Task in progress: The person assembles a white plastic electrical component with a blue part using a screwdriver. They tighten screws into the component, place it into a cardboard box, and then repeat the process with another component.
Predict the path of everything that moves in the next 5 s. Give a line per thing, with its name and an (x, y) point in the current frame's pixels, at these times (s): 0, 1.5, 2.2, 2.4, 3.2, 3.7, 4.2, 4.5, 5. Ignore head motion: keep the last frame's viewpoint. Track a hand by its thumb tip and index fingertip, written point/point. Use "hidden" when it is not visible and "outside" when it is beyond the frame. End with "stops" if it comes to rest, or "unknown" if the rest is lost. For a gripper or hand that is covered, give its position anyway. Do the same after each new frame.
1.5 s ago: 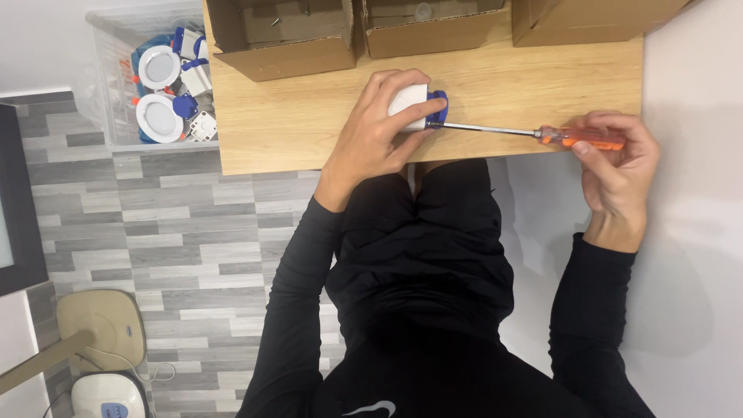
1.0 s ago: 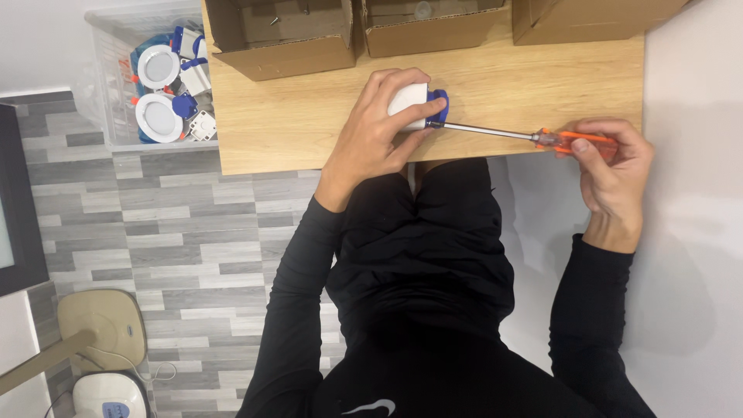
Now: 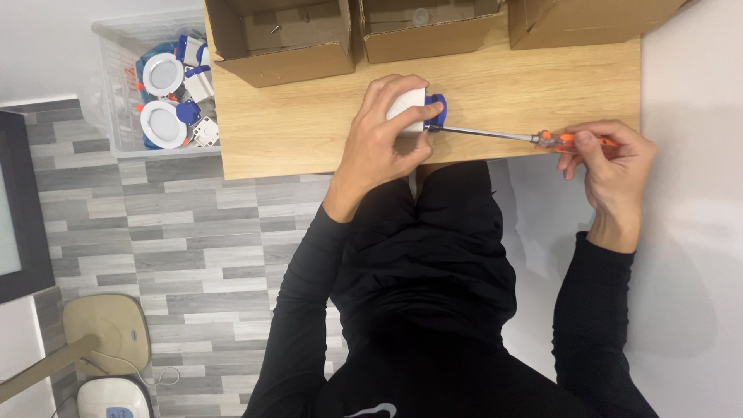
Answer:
orange-handled screwdriver: (531, 138) (546, 135) (557, 126) (562, 119) (555, 126) (544, 135) (538, 132) stops
small metal screw: (426, 128) (431, 123) (320, 11) hidden hidden hidden hidden hidden hidden
left hand: (422, 127)/(438, 110) (443, 130)/(438, 109) (328, 12)/outside (393, 70)/(384, 54) (445, 138)/(428, 103) (436, 132)/(433, 114) stops
right hand: (578, 131)/(573, 137) (585, 150)/(597, 145) (598, 144)/(614, 141) (590, 152)/(615, 137) (615, 133)/(630, 128) (599, 137)/(613, 133) (591, 128)/(598, 129) (583, 135)/(587, 139) (578, 156)/(594, 136)

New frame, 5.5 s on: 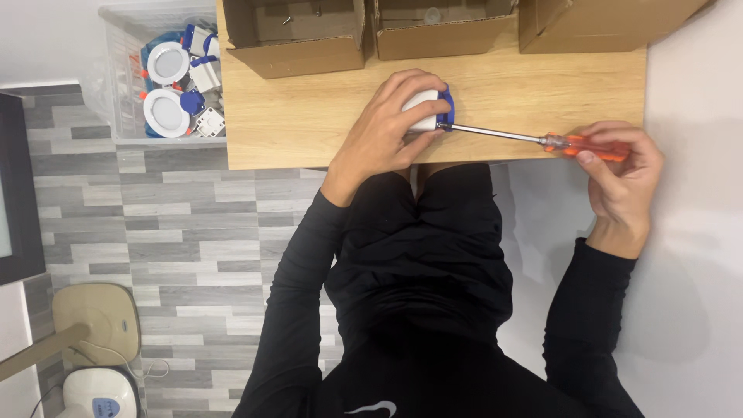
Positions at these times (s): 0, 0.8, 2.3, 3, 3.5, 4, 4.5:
right hand: (578, 153)/(596, 143) (588, 143)/(589, 127) (611, 131)/(579, 140) (590, 132)/(581, 147) (579, 158)/(597, 147) (577, 153)/(593, 148) (584, 162)/(598, 167)

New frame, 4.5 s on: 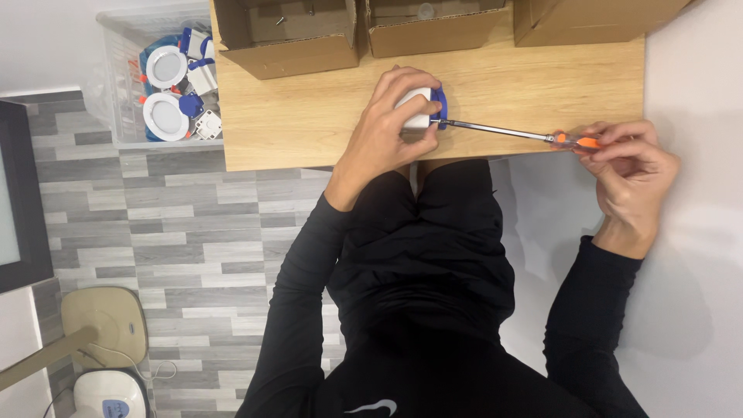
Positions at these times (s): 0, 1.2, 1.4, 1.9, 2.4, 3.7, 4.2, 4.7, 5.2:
orange-handled screwdriver: (546, 138) (538, 93) (517, 88) (514, 85) (513, 85) (540, 51) (497, 38) outside outside
white plastic socket housing: (414, 108) (415, 111) (420, 116) (431, 109) (430, 117) (431, 76) stops
blue lidded socket with black back: (439, 107) (442, 110) (439, 112) (444, 103) (440, 109) hidden hidden outside hidden
small metal screw: (435, 121) (340, 52) (316, 35) (316, 35) (316, 35) hidden hidden hidden hidden
left hand: (433, 123)/(436, 112) (407, 70)/(388, 66) (449, 143)/(449, 81) (464, 136)/(456, 81) (465, 143)/(458, 90) unknown
right hand: (582, 155)/(597, 160) (575, 108)/(589, 90) (544, 107)/(554, 89) (540, 102)/(547, 86) (536, 90)/(546, 73) outside (476, 51)/(481, 32) outside outside

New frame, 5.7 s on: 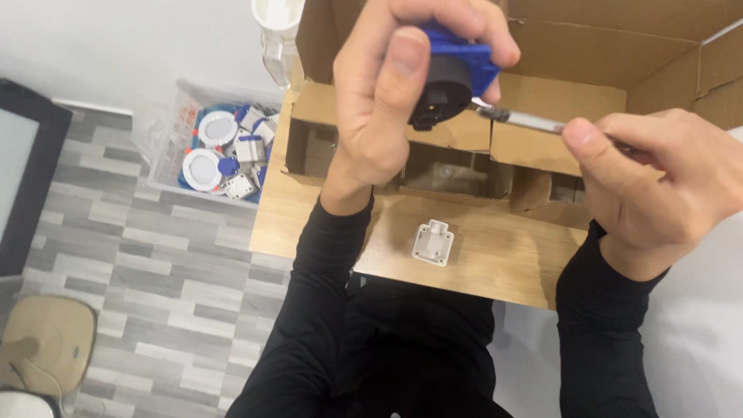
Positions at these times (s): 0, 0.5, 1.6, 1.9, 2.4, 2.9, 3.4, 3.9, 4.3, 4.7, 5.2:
orange-handled screwdriver: (592, 136) (603, 141) (594, 154) (589, 159) (611, 156) (574, 157) (693, 126) (588, 169) (595, 157) (539, 156) (662, 137)
blue lidded socket with black back: (450, 74) (437, 85) (465, 94) (481, 110) (496, 107) (475, 103) (429, 83) (472, 113) (475, 93) (452, 77) (413, 47)
left hand: (416, 38)/(475, 32) (450, 62)/(497, 58) (454, 43)/(501, 71) (471, 56)/(518, 85) (486, 49)/(526, 77) (485, 66)/(507, 89) (396, 34)/(444, 44) (445, 57)/(498, 77) (463, 34)/(491, 69) (445, 48)/(471, 43) (378, 59)/outside
right hand: (597, 102)/(573, 129) (586, 126)/(596, 155) (585, 127)/(566, 141) (596, 128)/(555, 146) (638, 128)/(563, 147) (552, 130)/(538, 129) (699, 126)/(690, 113) (611, 135)/(539, 151) (623, 143)/(525, 136) (526, 143)/(507, 132) (636, 122)/(651, 81)

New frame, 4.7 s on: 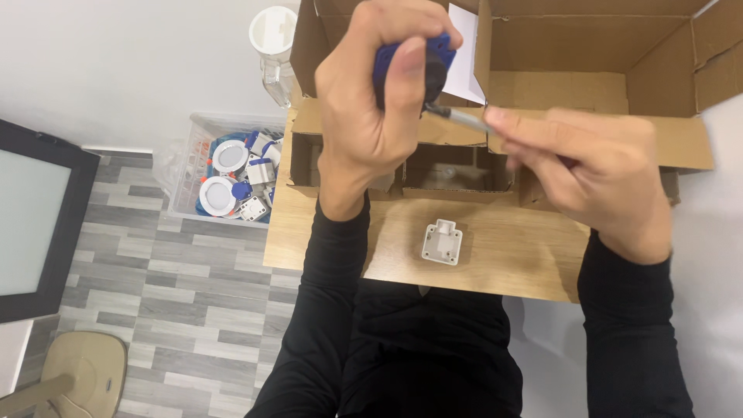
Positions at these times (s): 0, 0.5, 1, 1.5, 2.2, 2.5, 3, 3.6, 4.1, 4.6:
orange-handled screwdriver: (522, 142) (644, 108) (652, 107) (577, 163) (571, 174) (570, 177) (652, 185) (658, 185) (569, 210) (567, 206)
blue lidded socket with black back: (418, 70) (382, 48) (447, 51) (479, 62) (518, 96) (515, 101) (506, 121) (498, 116) (500, 132) (502, 126)
left hand: (404, 41)/(434, 37) (347, 61)/outside (493, 107)/outside (505, 100)/(513, 0) (502, 88)/(585, 11) (507, 81)/(582, 21) (492, 73)/(585, 67) (477, 59)/(579, 63) (489, 86)/(588, 47) (496, 131)/(572, 48)
right hand: (512, 132)/(490, 123) (619, 98)/(628, 56) (609, 83)/(631, 53) (522, 136)/(559, 93) (497, 114)/(538, 104) (497, 124)/(537, 106) (606, 174)/(566, 103) (608, 155)/(554, 98) (489, 167)/(533, 128) (486, 145)/(526, 136)

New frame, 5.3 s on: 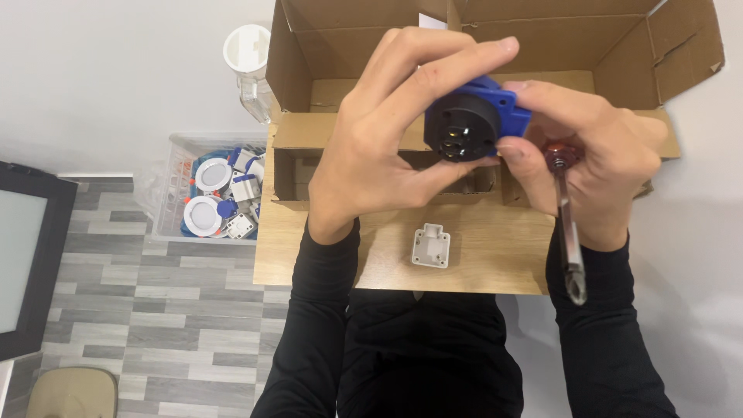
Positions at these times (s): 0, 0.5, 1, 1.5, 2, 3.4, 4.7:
orange-handled screwdriver: (562, 186) (568, 175) (570, 177) (527, 179) (436, 251) (536, 201) (566, 208)
white plastic socket housing: (431, 246) (431, 246) (431, 246) (431, 246) (420, 252) (496, 150) (527, 155)
blue lidded socket with black back: (474, 120) (477, 106) (472, 98) (393, 69) (323, 44) (361, 111) (361, 111)
left hand: (505, 147)/(501, 48) (490, 141)/(493, 57) (482, 126)/(495, 44) (441, 98)/(381, 36) (347, 29)/(335, 12) (503, 181)/(520, 80) (486, 194)/(536, 78)
right hand: (506, 130)/(519, 88) (523, 135)/(533, 68) (505, 112)/(520, 101) (464, 146)/(472, 121) (422, 277)/(408, 245) (492, 165)/(515, 114) (490, 198)/(570, 129)

